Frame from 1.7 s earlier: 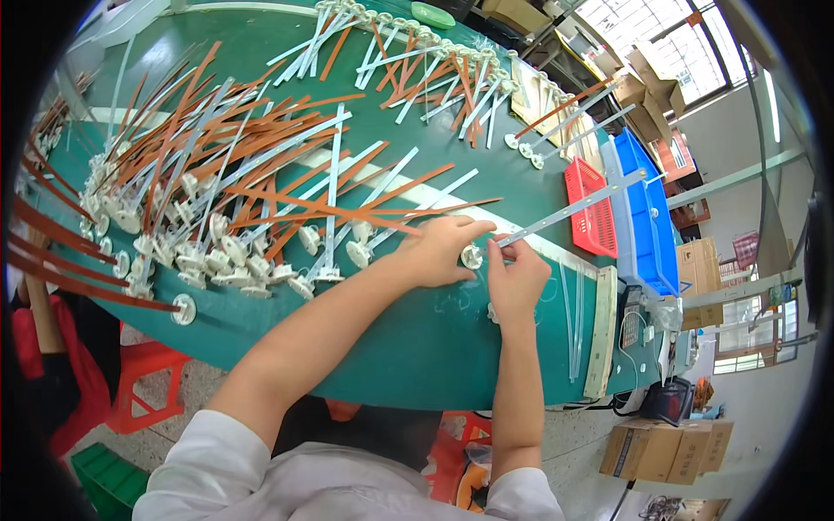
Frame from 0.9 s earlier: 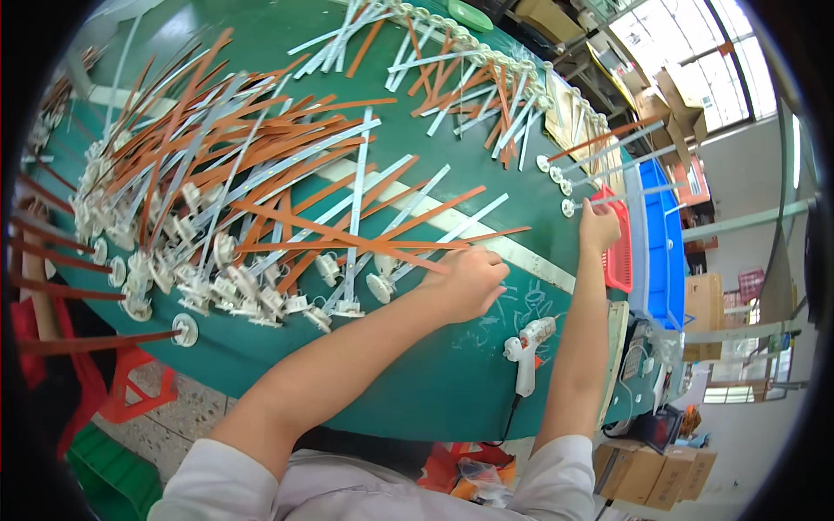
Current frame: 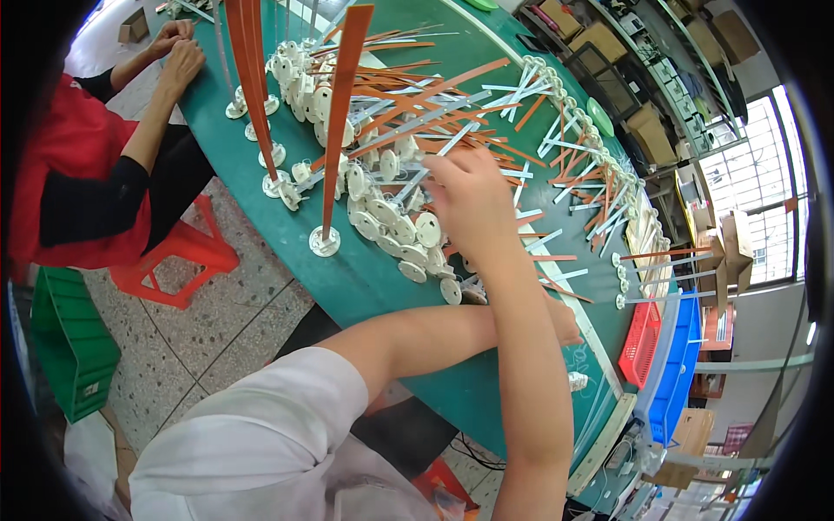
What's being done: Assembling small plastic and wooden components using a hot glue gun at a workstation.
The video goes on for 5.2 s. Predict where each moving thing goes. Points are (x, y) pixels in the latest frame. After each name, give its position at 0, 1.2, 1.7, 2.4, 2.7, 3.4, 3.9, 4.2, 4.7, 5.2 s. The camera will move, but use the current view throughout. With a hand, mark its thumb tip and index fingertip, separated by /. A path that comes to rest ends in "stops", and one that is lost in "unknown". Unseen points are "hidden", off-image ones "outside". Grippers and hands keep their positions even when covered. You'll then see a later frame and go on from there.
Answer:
LED strip with round white base: (440, 154) (638, 361) (630, 372) (636, 353) stops
white hot glue gun: (577, 382) (577, 382) (577, 382) (566, 390) (589, 411) (565, 401) (561, 396) (562, 402) (564, 398) (563, 395)
left hand: (575, 346)/(554, 335) (564, 330)/(572, 324) (553, 353)/(575, 337) (555, 356)/(560, 337) (552, 352)/(559, 338) stops
right hand: (434, 184)/(430, 164) (588, 358)/(593, 352) (579, 363)/(587, 354) (554, 407)/(584, 394) (569, 426)/(582, 400) (545, 402)/(555, 393) (546, 391)/(549, 389) (555, 394)/(552, 392) (557, 389)/(554, 386) (540, 385)/(548, 390)

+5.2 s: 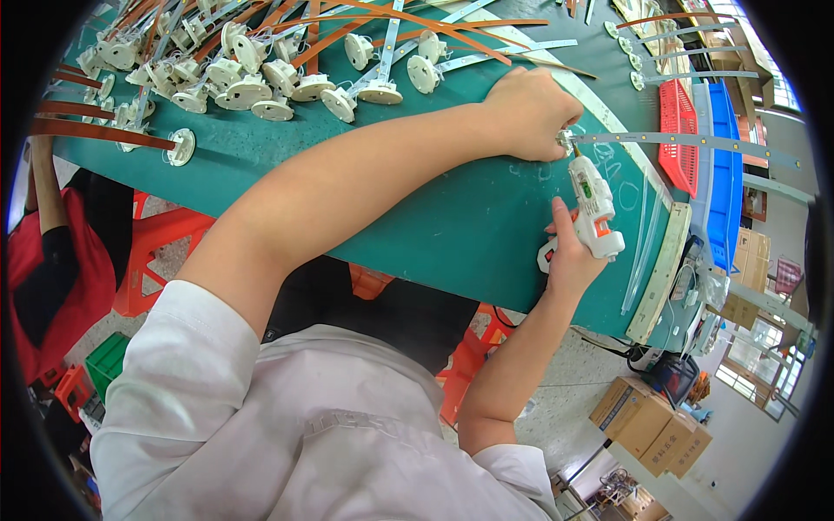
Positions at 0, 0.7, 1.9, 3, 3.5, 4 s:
left hand: (557, 150)/(559, 126) (556, 150)/(559, 126) (561, 154)/(564, 128) (560, 159)/(573, 128) (552, 156)/(583, 132) (553, 153)/(581, 128)

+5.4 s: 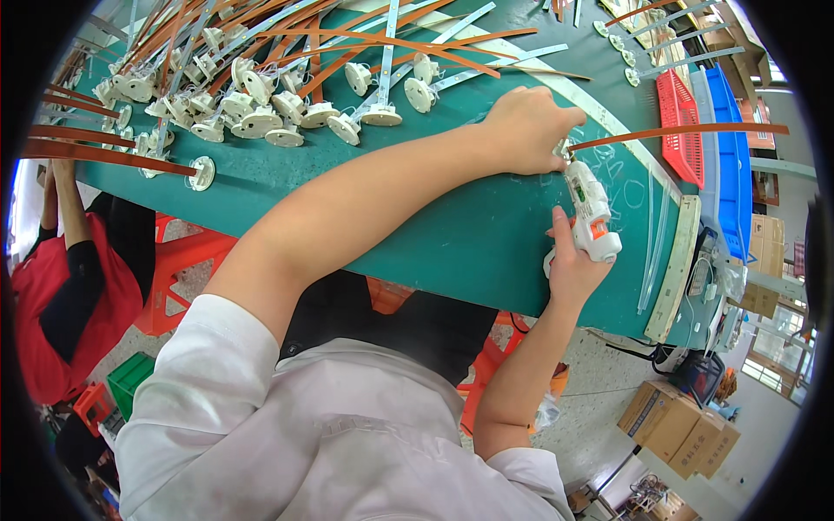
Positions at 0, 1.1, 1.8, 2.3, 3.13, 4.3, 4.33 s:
LED strip with round white base: (675, 129) (671, 117) (668, 114) (665, 106) (668, 110) (671, 116) (671, 116)
left hand: (563, 165)/(574, 130) (554, 151)/(579, 118) (552, 153)/(575, 121) (551, 150)/(570, 117) (555, 157)/(567, 128) stops

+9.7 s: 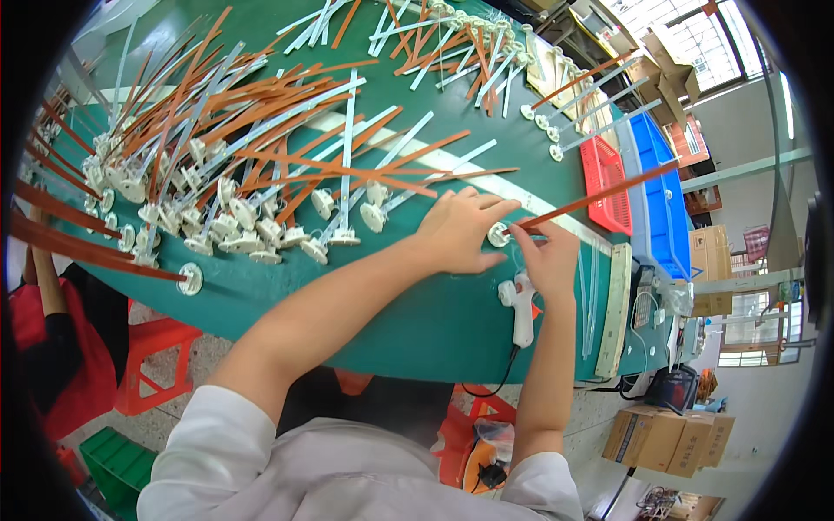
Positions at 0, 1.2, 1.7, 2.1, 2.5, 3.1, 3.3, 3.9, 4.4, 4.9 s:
LED strip with round white base: (589, 199) (594, 108) stops
LED strip with round white base: (280, 111) (280, 111) (280, 111) (280, 111) (280, 111) (272, 119) (305, 91) (593, 207) (594, 217) (584, 213)
white hot glue gun: (520, 302) (520, 302) (520, 302) (520, 302) (520, 302) (520, 302) (520, 302) (520, 302) (520, 302) (540, 308)
left hand: (506, 250)/(514, 210) (505, 236)/(480, 243) (505, 241)/(482, 242) (509, 247)/(489, 242) (505, 252)/(486, 241) (502, 250)/(485, 244) (502, 248)/(488, 242) (503, 249)/(511, 215) (495, 250)/(508, 222) (498, 249)/(498, 226)
right hand: (520, 228)/(523, 222) (288, 192)/(292, 165) (295, 169)/(300, 154) (321, 153)/(315, 138) (280, 149)/(277, 133) (254, 148)/(244, 144) (302, 131)/(279, 115) (543, 240)/(537, 227) (539, 310)/(561, 281) (560, 324)/(565, 300)

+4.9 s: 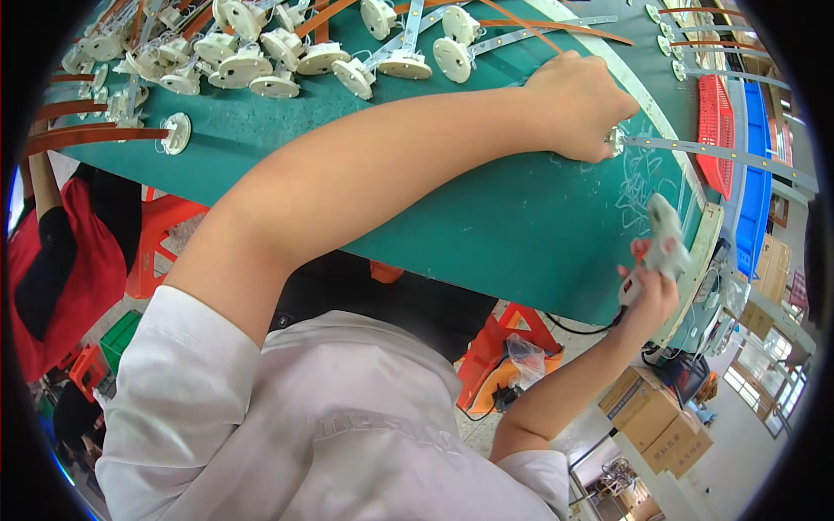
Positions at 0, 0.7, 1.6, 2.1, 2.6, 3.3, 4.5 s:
LED strip with round white base: (717, 151) (719, 155) (721, 161) (721, 161) (722, 160) (721, 159) (665, 130)
white hot glue gun: (661, 247) (644, 232) (637, 226) (639, 223) (637, 217) (644, 223) (657, 234)
right hand: (647, 267)/(656, 240) (629, 255)/(634, 218) (611, 218)/(612, 226) (608, 217)/(611, 225) (603, 212)/(608, 222) (600, 213)/(606, 225) (590, 203)/(588, 221)

